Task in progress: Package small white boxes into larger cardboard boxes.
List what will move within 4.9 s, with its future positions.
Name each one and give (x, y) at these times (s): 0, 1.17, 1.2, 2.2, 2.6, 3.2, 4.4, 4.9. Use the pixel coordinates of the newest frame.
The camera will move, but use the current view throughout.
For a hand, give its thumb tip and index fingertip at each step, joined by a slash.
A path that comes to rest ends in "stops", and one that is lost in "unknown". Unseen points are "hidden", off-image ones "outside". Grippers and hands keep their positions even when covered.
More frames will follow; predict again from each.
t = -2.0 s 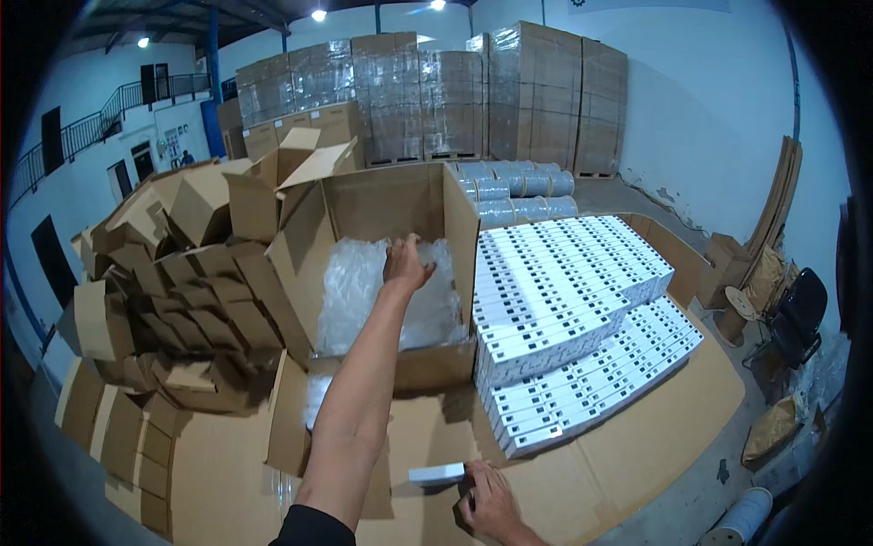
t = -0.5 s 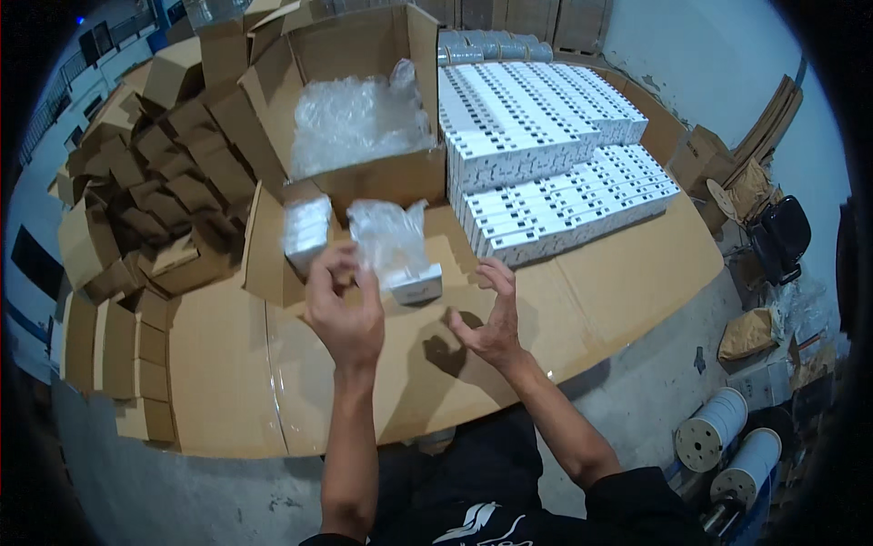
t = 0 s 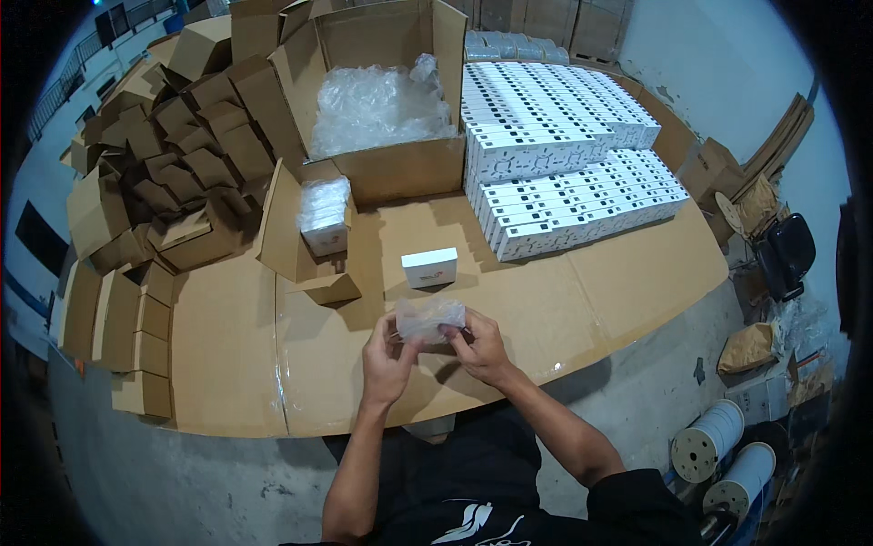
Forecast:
clear plastic bag: (428, 321) (439, 342) (439, 342) (419, 318) (432, 335) (426, 331) (425, 334) (432, 336)
left hand: (411, 330)/(402, 312) (402, 311)/(404, 315) (402, 311)/(404, 315) (376, 314)/(381, 312) (394, 313)/(392, 310) (386, 312)/(390, 313) (433, 330)/(411, 318) (444, 340)/(412, 320)
right hand: (444, 330)/(446, 324) (438, 323)/(433, 304) (437, 321)/(433, 304) (445, 308)/(442, 306) (448, 301)/(442, 301) (449, 307)/(449, 305) (432, 310)/(431, 299) (429, 308)/(424, 302)

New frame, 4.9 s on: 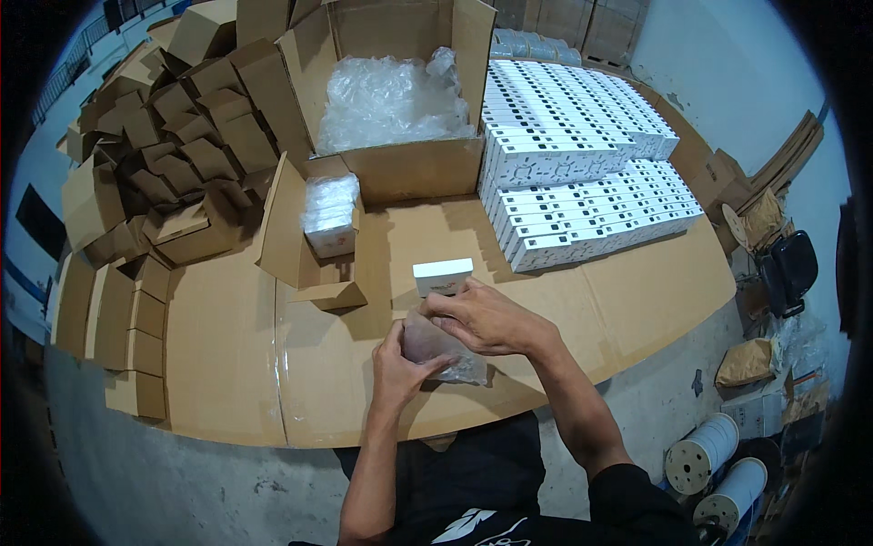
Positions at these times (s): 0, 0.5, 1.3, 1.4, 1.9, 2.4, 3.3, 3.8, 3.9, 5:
small white box: (443, 276) (443, 276) (450, 253) (448, 263) (448, 292) (446, 312) (444, 331) (441, 319) stops
clear plastic bag: (442, 351) (440, 341) (438, 339) (438, 338) (439, 345) (447, 341) (445, 328) (441, 316) stops
left hand: (454, 354)/(420, 331) (449, 352)/(420, 333) (444, 347)/(414, 333) (445, 346)/(414, 333) (440, 348)/(415, 331) (430, 327)/(422, 322) (412, 309)/(419, 301) (399, 305)/(406, 295) (405, 305)/(409, 295) (413, 305)/(404, 312)
right hand: (441, 323)/(435, 316) (488, 260)/(473, 239) (486, 267)/(493, 254) (484, 272)/(491, 260) (482, 282)/(487, 272) (469, 291)/(471, 283) (464, 297)/(445, 293) (468, 295)/(450, 280) (462, 304)/(453, 283) (466, 302)/(472, 292)

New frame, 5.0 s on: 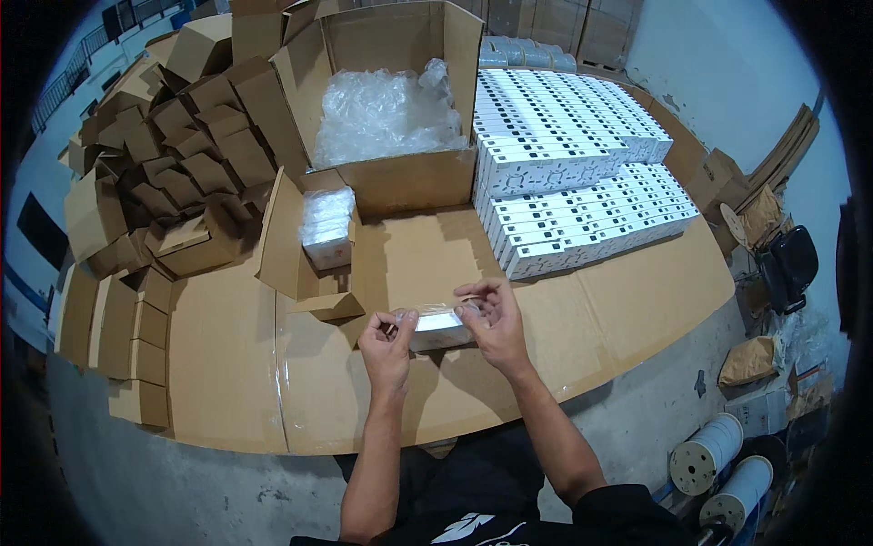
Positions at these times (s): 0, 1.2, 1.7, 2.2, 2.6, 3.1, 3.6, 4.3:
small white box: (438, 329) (437, 323) (373, 223) (331, 240) (326, 250) stops
clear plastic bag: (438, 326) (437, 323) (377, 223) (332, 240) (326, 249) stops
left hand: (410, 315)/(401, 322) (430, 326)/(422, 314) (432, 363)/(418, 339) (434, 362)/(425, 340) (434, 362)/(426, 342) (434, 361)/(423, 340) (427, 361)/(421, 342) (422, 357)/(417, 345)
right hand: (461, 311)/(467, 300) (463, 316)/(458, 302) (413, 239)/(409, 223) (369, 233)/(359, 220) (355, 245)/(349, 232) (349, 248)/(343, 243) (363, 252)/(356, 224) (616, 167)/(620, 140)

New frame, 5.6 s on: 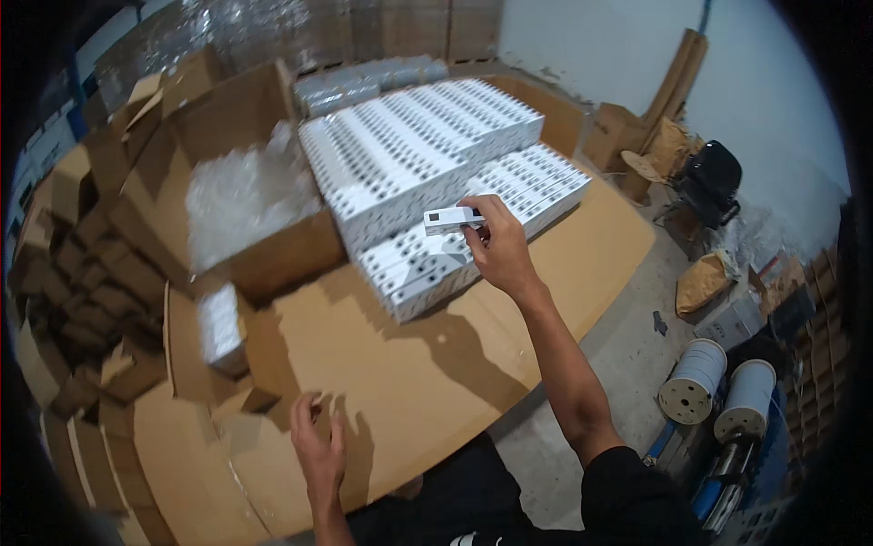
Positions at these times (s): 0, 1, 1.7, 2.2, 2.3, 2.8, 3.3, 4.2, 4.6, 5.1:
small white box: (452, 221) (324, 343) (335, 354) (327, 359) stops
clear plastic bag: hidden hidden hidden hidden hidden hidden (266, 127) (337, 390) (361, 410) (347, 427)
left hand: (337, 415)/(321, 397) (318, 362)/(303, 341) (330, 374)/(308, 351) (287, 263)/(271, 248) (278, 208)/(264, 198) (283, 158)/(275, 145) (257, 139)/(251, 137) (337, 412)/(324, 407) (325, 431)/(325, 430) (310, 412)/(317, 423)
right hand: (470, 228)/(466, 207) (354, 345)/(358, 333) (365, 359)/(367, 335) (386, 368)/(379, 338) (387, 372)/(381, 340) (381, 375)/(376, 342) (376, 378)/(372, 342) (384, 375)/(380, 367) (385, 385)/(391, 396) (364, 412)/(374, 412)

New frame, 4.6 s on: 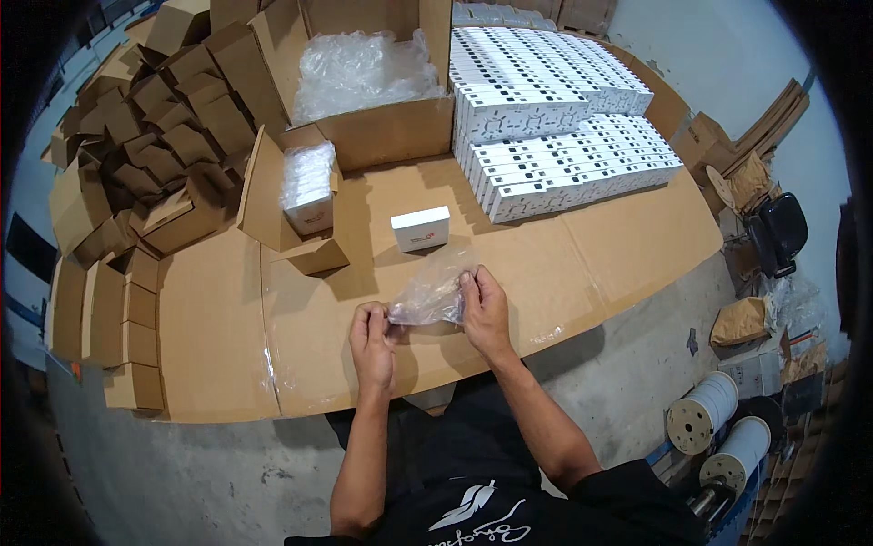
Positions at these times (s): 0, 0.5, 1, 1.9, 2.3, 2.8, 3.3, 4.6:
clear plastic bag: (431, 293) (412, 307) (415, 316) (404, 308) (414, 315) (399, 310) (415, 311) (412, 314)
left hand: (386, 307)/(385, 307) (381, 281)/(381, 296) (370, 288)/(386, 302) (355, 285)/(366, 297) (377, 290)/(389, 296) (360, 286)/(375, 295) (361, 288)/(371, 294) (421, 322)/(402, 300)
right hand: (464, 274)/(465, 288) (435, 296)/(443, 299) (439, 278)/(435, 292) (442, 273)/(434, 288) (441, 268)/(437, 286) (433, 291)/(439, 296) (450, 267)/(450, 288) (427, 289)/(425, 277)

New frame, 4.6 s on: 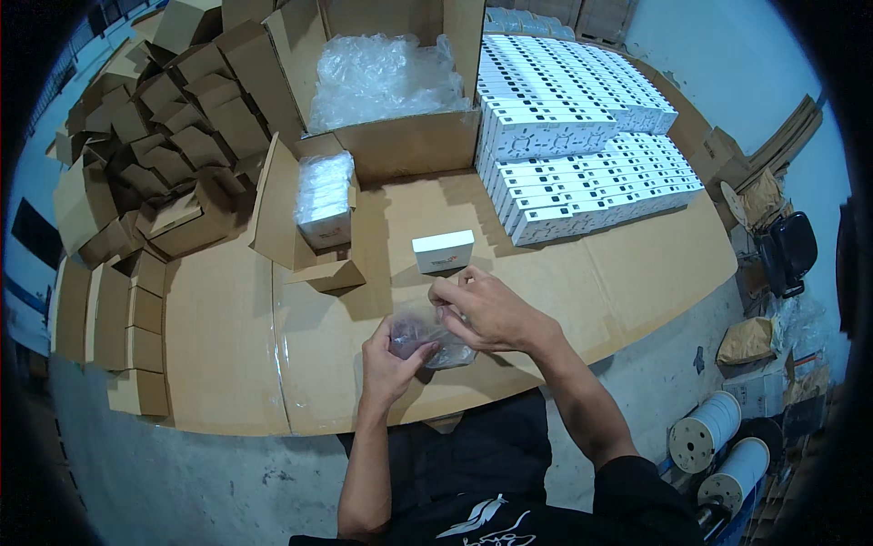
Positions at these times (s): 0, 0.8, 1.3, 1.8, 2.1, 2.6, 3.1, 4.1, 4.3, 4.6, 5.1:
small white box: (443, 251) (443, 251) (443, 251) (452, 227) (439, 243) (436, 282) (426, 286) (435, 299) (437, 288) (443, 296) (443, 283)
clear plastic bag: (428, 339) (434, 335) (429, 316) (432, 314) (433, 316) (432, 316) (430, 307) (433, 291) (436, 284) (444, 297) (442, 279)
left hand: (437, 345)/(418, 321) (443, 352)/(415, 325) (438, 345)/(408, 313) (438, 341)/(409, 312) (439, 341)/(410, 309) (438, 338)/(409, 313) (412, 302)/(413, 298) (391, 274)/(408, 267) (396, 278)/(409, 265) (427, 305)/(425, 287) (424, 273)/(423, 277)
right hand: (446, 315)/(444, 304) (451, 339)/(434, 316) (484, 248)/(467, 218) (477, 241)/(481, 224) (474, 248)/(481, 239) (465, 266)/(470, 258) (464, 269)/(457, 262) (460, 268)/(447, 266) (465, 271)/(450, 267) (463, 299)/(453, 286) (463, 268)/(471, 275)

